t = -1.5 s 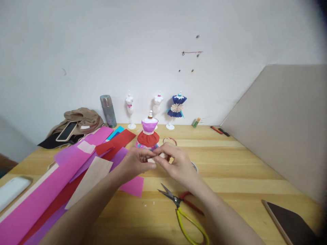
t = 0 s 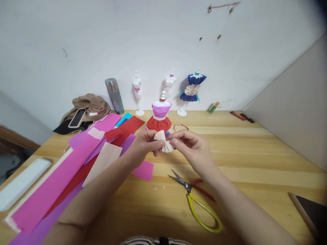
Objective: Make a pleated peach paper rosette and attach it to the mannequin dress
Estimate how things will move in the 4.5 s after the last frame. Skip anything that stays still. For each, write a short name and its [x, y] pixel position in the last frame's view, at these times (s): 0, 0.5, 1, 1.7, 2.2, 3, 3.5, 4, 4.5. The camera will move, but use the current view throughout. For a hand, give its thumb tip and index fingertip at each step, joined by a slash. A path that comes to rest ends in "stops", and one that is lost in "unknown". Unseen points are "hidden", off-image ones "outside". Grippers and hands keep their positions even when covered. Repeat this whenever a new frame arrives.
pleated peach paper rosette: [163, 142] [164, 143] [165, 149] [161, 146] [161, 146] [159, 142] [159, 139] [160, 142] [161, 144]
left hand: [167, 143]/[164, 144] [166, 149]/[160, 151] [166, 154]/[165, 153] [163, 147]/[159, 148] [163, 149]/[160, 148] [161, 143]/[158, 143] [161, 140]/[157, 141] [161, 144]/[160, 144] [162, 147]/[160, 146]
right hand: [169, 141]/[168, 141] [169, 142]/[171, 143] [170, 142]/[169, 144] [174, 146]/[172, 153] [173, 142]/[173, 141] [171, 145]/[166, 150] [168, 145]/[168, 149] [173, 143]/[170, 146] [173, 142]/[171, 146]

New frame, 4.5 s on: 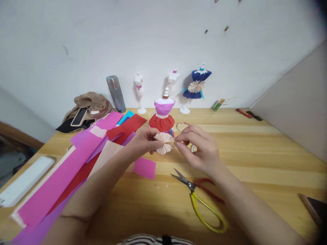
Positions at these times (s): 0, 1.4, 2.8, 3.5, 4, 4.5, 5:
pleated peach paper rosette: [164, 143] [174, 143] [171, 147] [164, 146] [163, 144] [163, 142] [162, 140]
left hand: [165, 145]/[163, 145] [173, 152]/[164, 153] [176, 152]/[166, 144] [167, 147]/[167, 138] [165, 141]/[164, 131] [168, 148]/[166, 147] [168, 146]/[162, 144]
right hand: [177, 140]/[174, 145] [168, 153]/[170, 146] [166, 155]/[168, 149] [171, 142]/[164, 144] [163, 143]/[170, 143] [165, 143]/[170, 142] [164, 147]/[172, 147]

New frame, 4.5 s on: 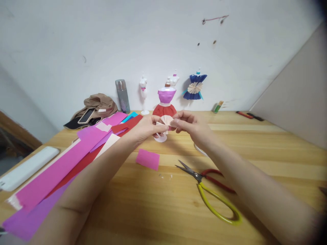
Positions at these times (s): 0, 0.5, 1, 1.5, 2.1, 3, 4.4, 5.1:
pleated peach paper rosette: [167, 123] [166, 122] [167, 120] [168, 121] [168, 119] [167, 124] [169, 126] [175, 121]
left hand: [171, 129]/[170, 130] [171, 126]/[166, 128] [169, 122]/[166, 124] [171, 124]/[167, 127] [172, 121]/[167, 125] [165, 127]/[167, 130] [168, 129]/[168, 133] [173, 127]/[173, 134]
right hand: [169, 121]/[173, 122] [168, 126]/[175, 128] [171, 122]/[175, 127] [173, 123]/[175, 126] [170, 122]/[176, 127] [171, 122]/[173, 123] [171, 121]/[175, 123] [178, 114]/[181, 117]

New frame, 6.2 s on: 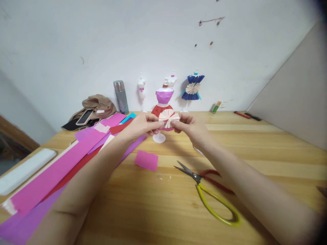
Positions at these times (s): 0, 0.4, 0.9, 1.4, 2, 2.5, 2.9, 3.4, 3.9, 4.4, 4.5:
pleated peach paper rosette: [168, 118] [164, 112] [163, 111] [163, 109] [162, 109] [162, 107] [163, 108] [162, 107] [162, 111] stops
left hand: [165, 124]/[162, 128] [155, 111]/[154, 110] [155, 109]/[152, 102] [161, 108]/[162, 94] [164, 107]/[165, 100] [164, 110]/[165, 100] [166, 109]/[166, 100] [166, 110]/[167, 99] [165, 112]/[166, 104] stops
right hand: [169, 122]/[173, 125] [167, 115]/[170, 117] [169, 112]/[171, 115] [169, 110]/[171, 113] [168, 108]/[171, 111] [168, 108]/[171, 111] [166, 108]/[172, 108] [167, 110]/[172, 111] [165, 113]/[172, 115] [167, 112]/[174, 114] [168, 111]/[174, 113]

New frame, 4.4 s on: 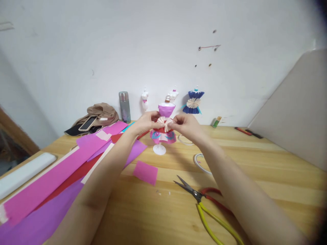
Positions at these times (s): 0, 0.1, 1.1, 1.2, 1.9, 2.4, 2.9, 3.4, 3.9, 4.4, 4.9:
pleated peach paper rosette: [165, 123] [165, 123] [166, 122] [165, 121] [163, 110] stops
left hand: [165, 127]/[168, 118] [166, 127]/[168, 119] [168, 127]/[168, 120] [168, 126]/[168, 119] [169, 117]/[165, 104] [168, 115]/[165, 103] [165, 110]/[163, 103] [165, 108]/[164, 106] [165, 113]/[163, 106] [167, 114]/[163, 104] [168, 116]/[166, 106]
right hand: [169, 125]/[175, 128] [170, 124]/[175, 127] [171, 122]/[175, 126] [172, 119]/[177, 123] [168, 112]/[172, 117] [167, 112]/[168, 118] [166, 113]/[169, 120] [167, 111]/[171, 117] [162, 117]/[166, 122] stops

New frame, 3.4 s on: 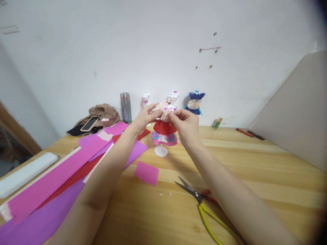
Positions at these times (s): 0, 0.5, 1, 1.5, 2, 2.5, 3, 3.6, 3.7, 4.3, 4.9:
pleated peach paper rosette: [164, 112] [162, 112] [163, 113] [163, 112] [164, 112] [164, 130] [164, 124] [164, 120] [165, 124] [165, 122] [164, 120]
left hand: [166, 109]/[165, 107] [167, 113]/[164, 107] [168, 115]/[164, 105] [169, 116]/[167, 107] [169, 118]/[168, 109] [161, 104]/[164, 107] unknown
right hand: [168, 112]/[172, 118] [164, 117]/[168, 123] [163, 117]/[168, 124] [163, 117]/[169, 124] [164, 117]/[169, 124] [168, 131]/[174, 132] [171, 127]/[174, 129] [172, 124]/[175, 126] [170, 126]/[174, 128] [171, 122]/[174, 126] [171, 120]/[176, 122]

